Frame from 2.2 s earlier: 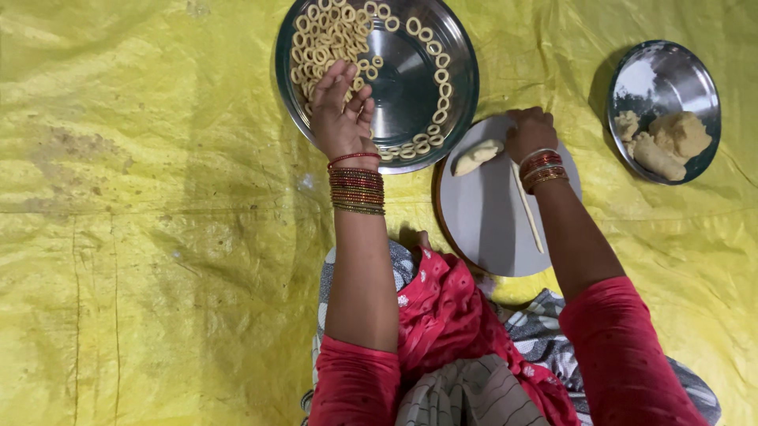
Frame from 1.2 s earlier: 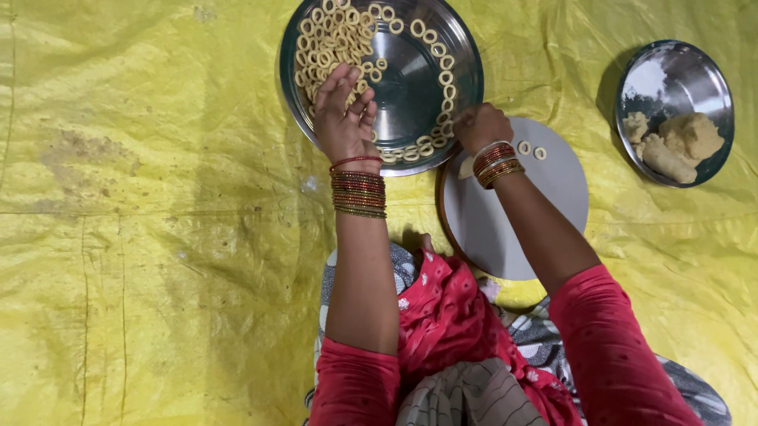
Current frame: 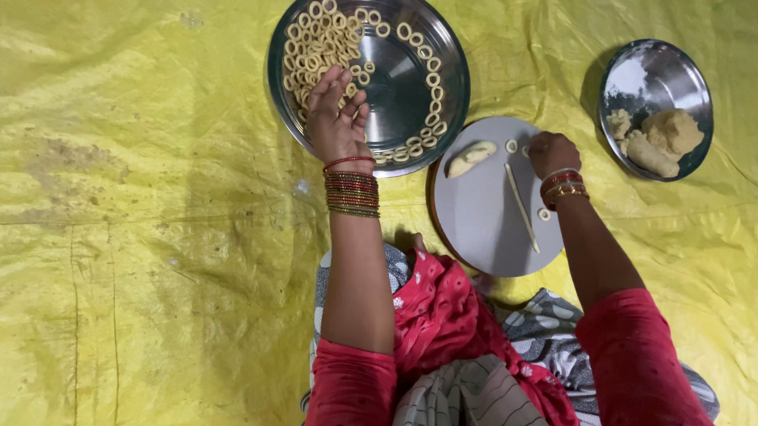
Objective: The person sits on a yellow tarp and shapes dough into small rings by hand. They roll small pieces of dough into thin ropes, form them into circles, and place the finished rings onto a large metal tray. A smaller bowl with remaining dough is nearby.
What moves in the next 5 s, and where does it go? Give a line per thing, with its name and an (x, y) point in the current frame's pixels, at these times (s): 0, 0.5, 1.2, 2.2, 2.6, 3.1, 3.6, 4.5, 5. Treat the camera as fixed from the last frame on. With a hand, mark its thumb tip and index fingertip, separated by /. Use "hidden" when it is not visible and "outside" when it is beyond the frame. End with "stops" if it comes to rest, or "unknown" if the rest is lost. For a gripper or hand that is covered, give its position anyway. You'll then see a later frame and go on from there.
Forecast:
small dough ring: (527, 150) (483, 116) (441, 114) stops
small dough ring: (512, 146) (512, 146) hidden (491, 107) (444, 99) stops
small dough ring: (544, 214) (544, 214) (544, 214) (544, 214) (542, 214) (540, 214) (538, 213) (450, 75) (440, 76)
left hand: (335, 83)/(334, 70) (337, 82)/(336, 72) (338, 81)/(337, 69) (349, 81)/(345, 70) (345, 82)/(345, 70) (351, 81)/(347, 69) (349, 84)/(348, 73) (360, 81)/(364, 72) (368, 79)/(370, 71)
right hand: (534, 146)/(534, 143) (494, 114)/(495, 110) (466, 105)/(464, 103) (502, 101)/(507, 99) (453, 90)/(454, 87) (490, 105)/(491, 102) (542, 206)/(543, 198) (457, 67)/(460, 67) (442, 78)/(441, 66)

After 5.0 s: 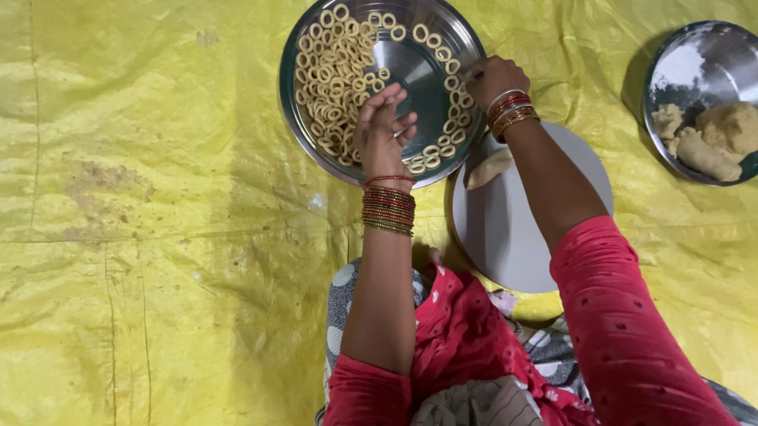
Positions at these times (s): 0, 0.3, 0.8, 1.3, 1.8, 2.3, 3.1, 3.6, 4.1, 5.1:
thin dough rope: (553, 221) (553, 221) (553, 221) (553, 221) (553, 221) (553, 223) (536, 235) (576, 218) stops
elongated dough lump: (489, 169) (489, 169) (489, 169) (489, 169) (489, 169) (489, 169) (503, 175) stops
left hand: (389, 98)/(392, 89) (389, 98)/(393, 90) (390, 97)/(393, 90) (389, 100)/(390, 92) (394, 108)/(396, 100) (451, 148)/(448, 137) (483, 184)/(484, 172) stops
right hand: (468, 87)/(467, 75) (460, 97)/(466, 75) (465, 95)/(474, 72) (500, 109)/(504, 89) (579, 186)/(619, 179) (539, 188)/(586, 179) (487, 215)/(531, 191) (572, 199)/(615, 186) (559, 208)/(612, 195) (525, 223)/(572, 203)

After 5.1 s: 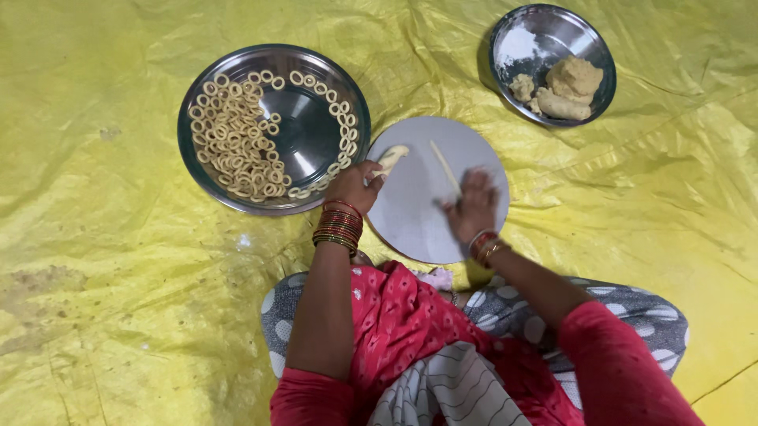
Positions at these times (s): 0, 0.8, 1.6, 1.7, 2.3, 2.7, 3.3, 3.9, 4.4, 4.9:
thin dough rope: (455, 183) (435, 197) (434, 200) (447, 193) (453, 192) (459, 189) (457, 195) (457, 191) (458, 188) (450, 186)
right hand: (438, 199)/(472, 169) (441, 196)/(475, 157) (439, 199)/(468, 164) (463, 184)/(496, 152) (452, 193)/(482, 161) (454, 193)/(488, 161) (477, 170)/(510, 149) (501, 177)/(514, 160) (495, 187)/(497, 184) (487, 171)/(495, 176)

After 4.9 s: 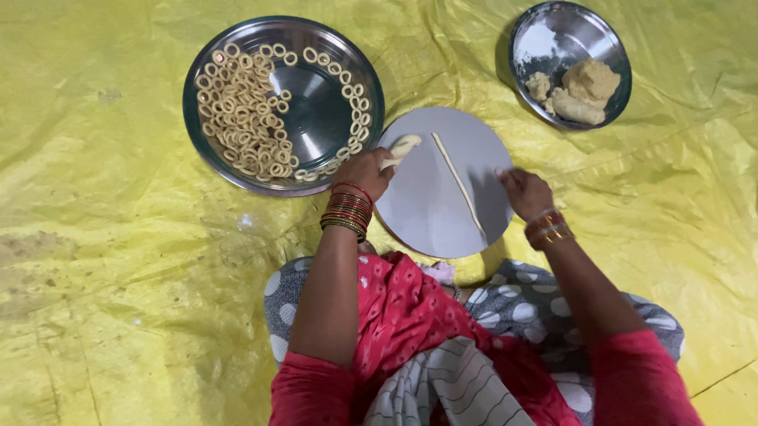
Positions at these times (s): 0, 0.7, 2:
right hand: (499, 172)/(505, 177) (451, 153)/(488, 124) (449, 219)/(480, 189)

